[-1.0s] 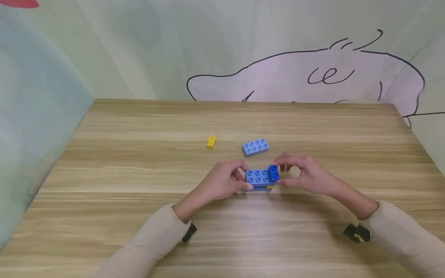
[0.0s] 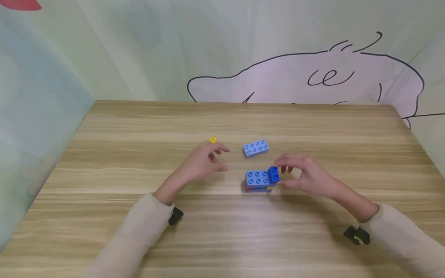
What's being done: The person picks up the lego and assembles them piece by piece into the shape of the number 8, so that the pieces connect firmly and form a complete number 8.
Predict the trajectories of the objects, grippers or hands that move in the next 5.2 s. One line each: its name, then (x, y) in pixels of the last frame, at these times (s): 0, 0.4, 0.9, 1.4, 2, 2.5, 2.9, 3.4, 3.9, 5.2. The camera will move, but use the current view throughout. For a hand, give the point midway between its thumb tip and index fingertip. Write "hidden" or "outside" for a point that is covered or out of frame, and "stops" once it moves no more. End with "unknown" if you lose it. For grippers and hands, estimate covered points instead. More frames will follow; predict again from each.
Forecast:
small yellow brick: (213, 141) (213, 141) (212, 143) (220, 148) (248, 169) (252, 176) (253, 177) (254, 178) (254, 178) (253, 184)
left hand: (221, 160) (205, 144) (205, 142) (213, 150) (238, 171) (245, 176) stops
right hand: (266, 175) (266, 175) (266, 175) (267, 176) (267, 176) (266, 176) (267, 176) (267, 176) (267, 176) (255, 145)

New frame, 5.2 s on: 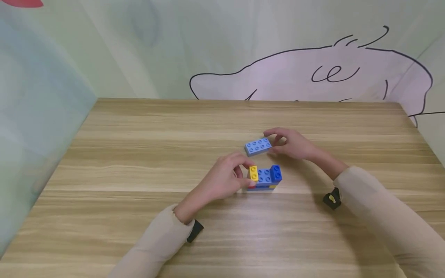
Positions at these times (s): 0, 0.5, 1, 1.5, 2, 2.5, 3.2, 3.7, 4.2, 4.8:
light blue eight-stud brick: (258, 147) (266, 150) (273, 163) (268, 170) stops
right hand: (257, 143) (265, 150) (275, 162) (268, 170) stops

